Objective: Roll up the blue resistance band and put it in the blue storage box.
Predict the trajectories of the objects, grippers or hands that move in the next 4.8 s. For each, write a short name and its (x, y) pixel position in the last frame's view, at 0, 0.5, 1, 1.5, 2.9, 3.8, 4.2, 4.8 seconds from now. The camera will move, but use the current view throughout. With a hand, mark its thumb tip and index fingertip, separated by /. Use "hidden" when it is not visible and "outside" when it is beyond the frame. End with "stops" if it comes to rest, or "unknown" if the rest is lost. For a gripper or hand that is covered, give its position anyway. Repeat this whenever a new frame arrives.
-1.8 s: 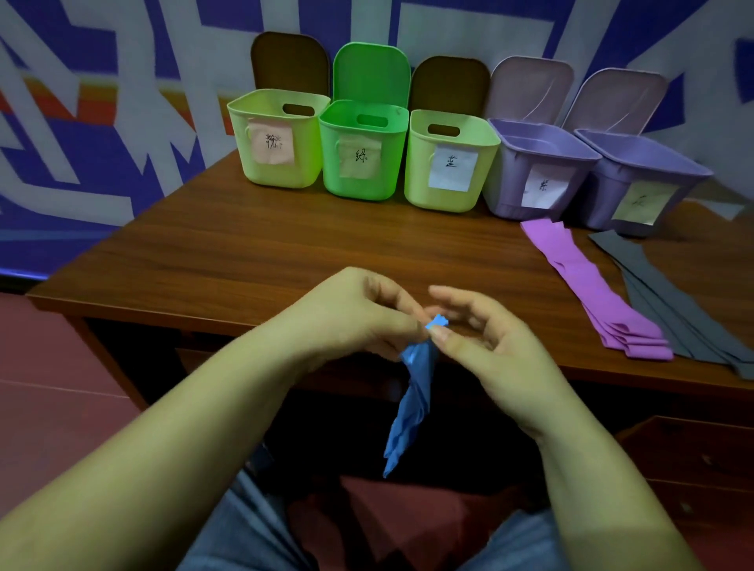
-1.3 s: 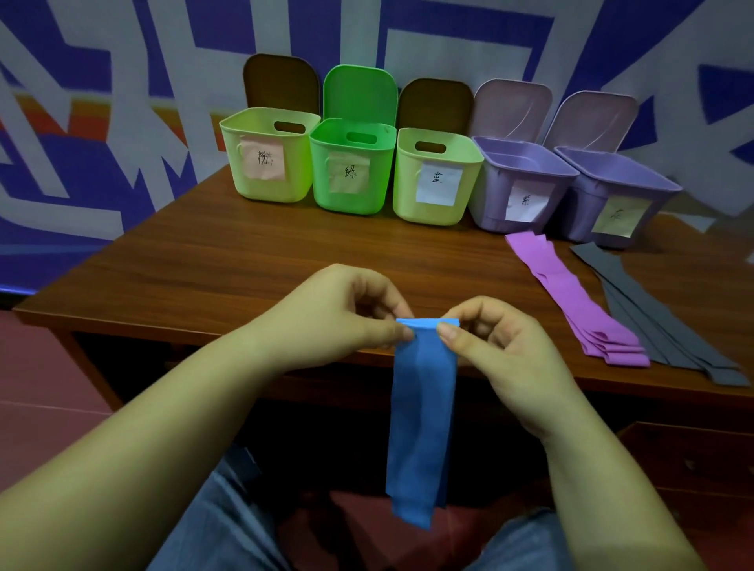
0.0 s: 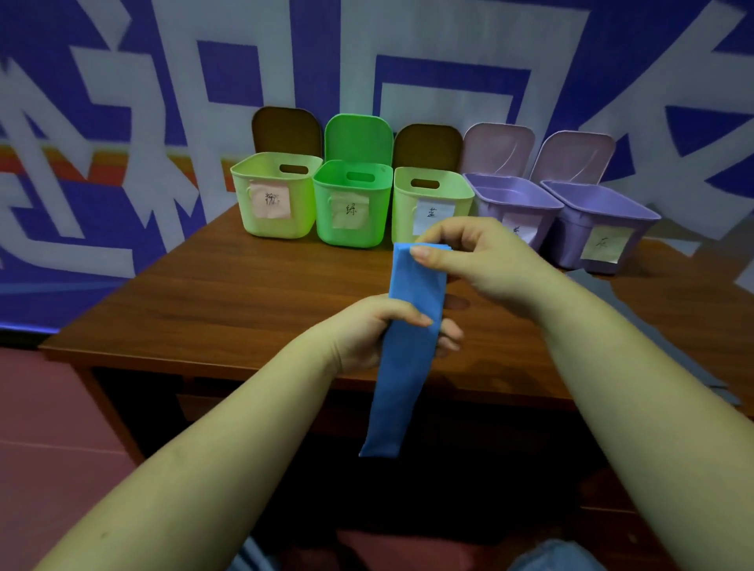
blue resistance band: (406, 350) (416, 246) (433, 272) (424, 347) (412, 351) stops
left hand: (432, 334)/(459, 319) (437, 236)/(458, 232) (433, 302)/(459, 296) (422, 388)/(412, 371) (412, 266)/(410, 270) (408, 273)/(405, 271) (412, 267)/(408, 269) (413, 276)/(406, 272)
right hand: (408, 251)/(412, 260) (430, 93)/(431, 103) (448, 109)/(446, 120) (429, 220)/(433, 229) (412, 275)/(410, 275) (418, 274)/(417, 274) stops

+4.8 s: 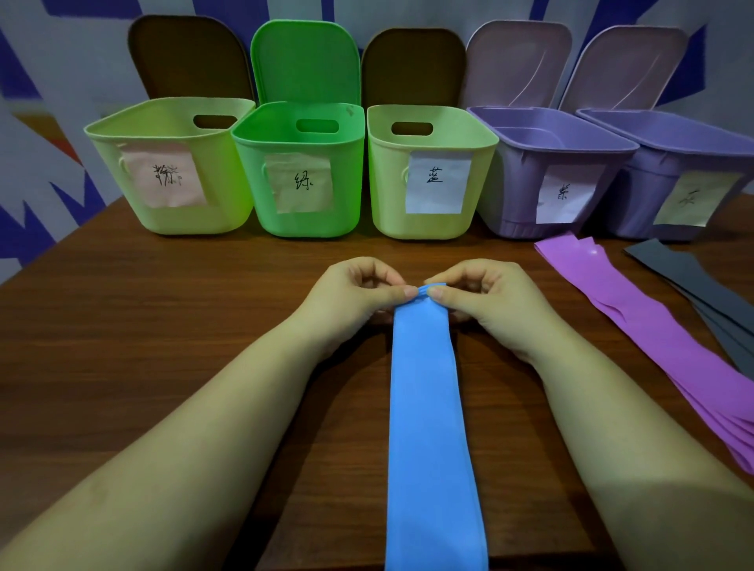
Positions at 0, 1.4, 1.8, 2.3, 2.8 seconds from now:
blue resistance band: (429, 430) (429, 437) stops
left hand: (418, 292)/(406, 288) (413, 316)/(404, 299) (415, 324)/(409, 304) (414, 327)/(407, 305) (417, 334)/(408, 302)
right hand: (425, 290)/(423, 284) (419, 314)/(413, 302) (418, 323)/(420, 312) (417, 333)/(415, 311) (419, 321)/(413, 318)

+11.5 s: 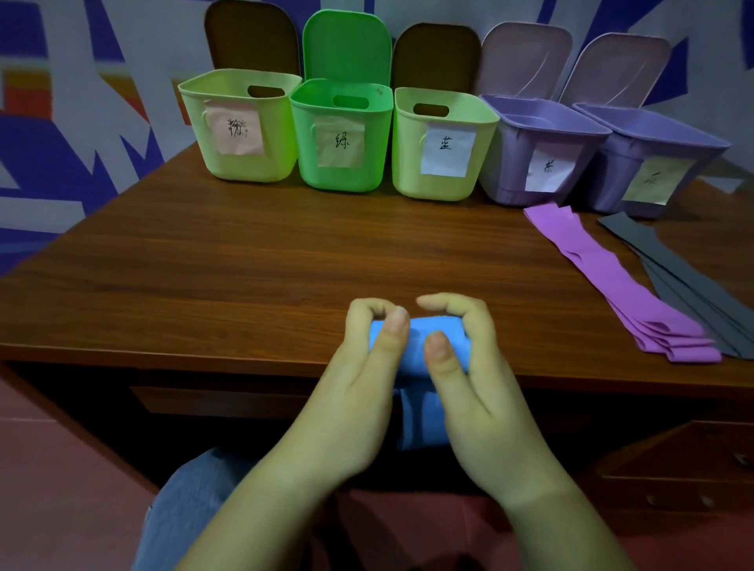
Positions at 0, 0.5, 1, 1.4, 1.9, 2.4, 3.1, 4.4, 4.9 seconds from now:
blue resistance band: hidden hidden (439, 350) (455, 334) (423, 304) (421, 300) (424, 304) (432, 329) (439, 329)

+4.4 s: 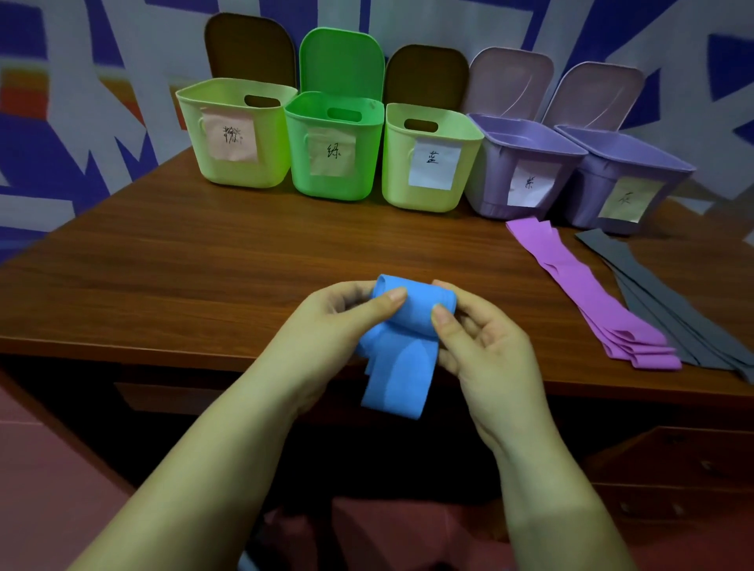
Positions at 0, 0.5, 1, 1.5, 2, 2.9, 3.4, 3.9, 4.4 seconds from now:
blue resistance band: (409, 330) (415, 329) (427, 320) (417, 318) (413, 325) (455, 264) (445, 155) (482, 14) (463, 11)
left hand: (408, 297)/(417, 293) (399, 328)/(412, 274) (409, 324)/(413, 279) (406, 330)/(407, 288) (408, 304)/(392, 304) (452, 294)/(451, 254) (456, 168)/(448, 147) (499, 34)/(489, 15) (473, 25)/(473, 8)
right hand: (429, 311)/(429, 284) (430, 304)/(418, 293) (434, 319)/(432, 287) (418, 345)/(440, 277) (397, 353)/(422, 298) (436, 303)/(484, 240) (451, 185)/(453, 151) (495, 53)/(497, 8) (479, 26)/outside

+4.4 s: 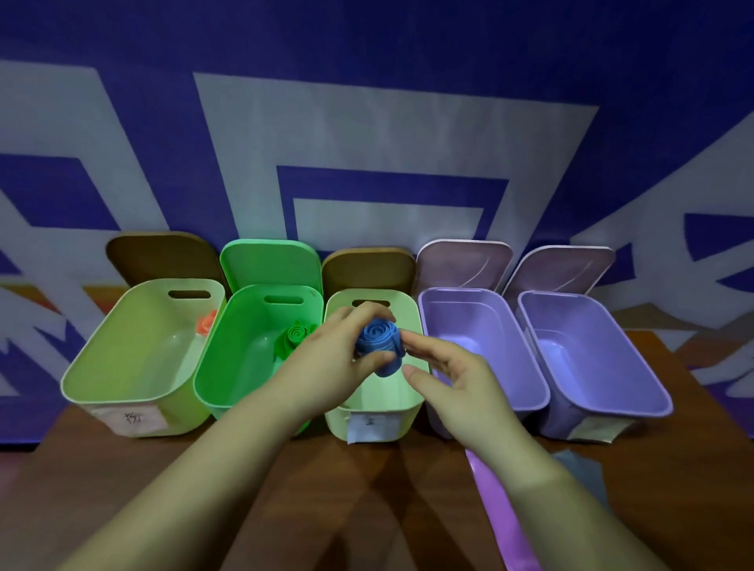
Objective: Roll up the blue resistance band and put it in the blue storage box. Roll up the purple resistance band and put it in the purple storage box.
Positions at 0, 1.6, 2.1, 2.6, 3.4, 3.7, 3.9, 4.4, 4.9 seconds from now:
blue resistance band: (379, 345) (393, 337) stops
purple resistance band: (501, 512) (501, 512) (501, 512) (501, 512) (501, 512) (501, 512) (501, 512) (516, 552) (526, 511)
left hand: (395, 352)/(395, 319) (385, 346)/(362, 334) unknown
right hand: (400, 366)/(396, 330) (407, 340)/(397, 319) (402, 337)/(405, 304) (410, 349)/(415, 305) (524, 538)/(512, 476) (505, 498)/(506, 448) (497, 474)/(514, 431) (507, 486)/(516, 485) outside

